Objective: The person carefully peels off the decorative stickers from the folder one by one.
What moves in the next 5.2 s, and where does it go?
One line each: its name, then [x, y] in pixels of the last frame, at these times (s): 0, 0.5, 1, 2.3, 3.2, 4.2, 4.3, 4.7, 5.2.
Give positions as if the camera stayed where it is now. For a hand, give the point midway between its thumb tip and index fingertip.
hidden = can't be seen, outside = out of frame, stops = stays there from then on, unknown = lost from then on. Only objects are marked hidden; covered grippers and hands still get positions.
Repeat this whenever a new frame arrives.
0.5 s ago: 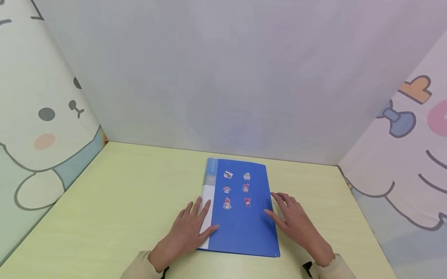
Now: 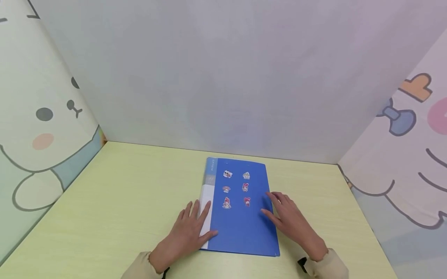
red and pink character sticker: [247, 201] [247, 201] [247, 201] [247, 202] [246, 202] [247, 203] [247, 203] [248, 203] [257, 200]
right hand: [265, 205] [261, 209] [255, 209] [250, 207] [248, 207] [248, 207] [249, 206] [248, 206] [259, 201]

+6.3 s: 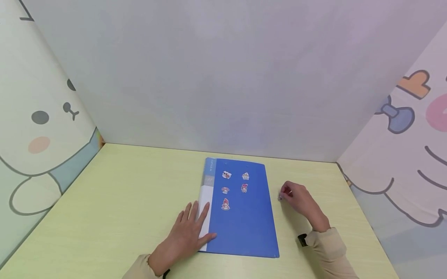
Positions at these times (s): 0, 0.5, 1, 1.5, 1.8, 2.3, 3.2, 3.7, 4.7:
right hand: [283, 198] [287, 198] [288, 198] [288, 198] [285, 197] [275, 192] [260, 192] [252, 191] [246, 191]

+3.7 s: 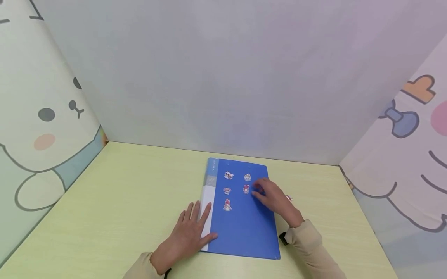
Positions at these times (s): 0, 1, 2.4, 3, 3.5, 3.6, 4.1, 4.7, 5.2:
pink bunny sticker: [246, 189] [246, 190] [245, 190] [252, 189] [259, 188] [261, 188] [270, 188] [278, 188] [279, 189]
right hand: [254, 193] [248, 192] [247, 191] [254, 191] [261, 190] [263, 190] [273, 189] [281, 190] [282, 191]

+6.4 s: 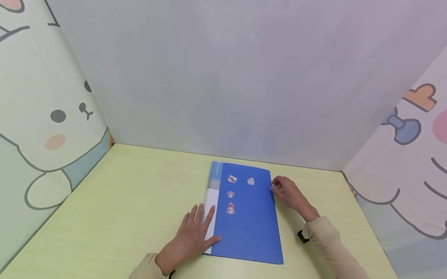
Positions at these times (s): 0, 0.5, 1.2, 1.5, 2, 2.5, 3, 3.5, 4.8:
right hand: [274, 189] [266, 186] [256, 184] stops

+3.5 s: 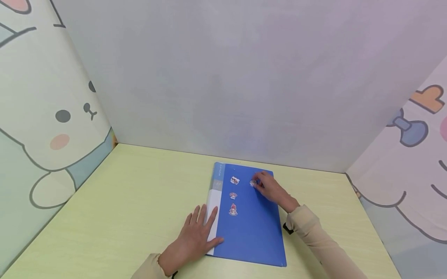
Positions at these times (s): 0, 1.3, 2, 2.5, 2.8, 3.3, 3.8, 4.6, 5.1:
white and pale blue character sticker: [253, 184] [255, 184] [262, 184] [270, 186] [274, 186] [282, 187] [287, 188] [292, 190] [292, 191]
right hand: [255, 186] [257, 185] [265, 186] [274, 188] [278, 188] [287, 187] [292, 189] [296, 192] [295, 194]

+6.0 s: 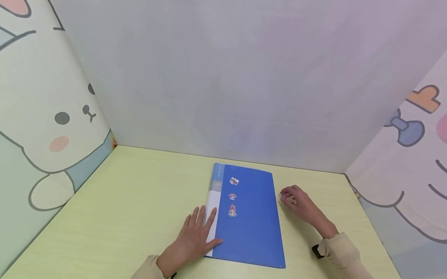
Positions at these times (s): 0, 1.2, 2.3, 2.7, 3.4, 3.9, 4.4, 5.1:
right hand: [284, 199] [273, 216] stops

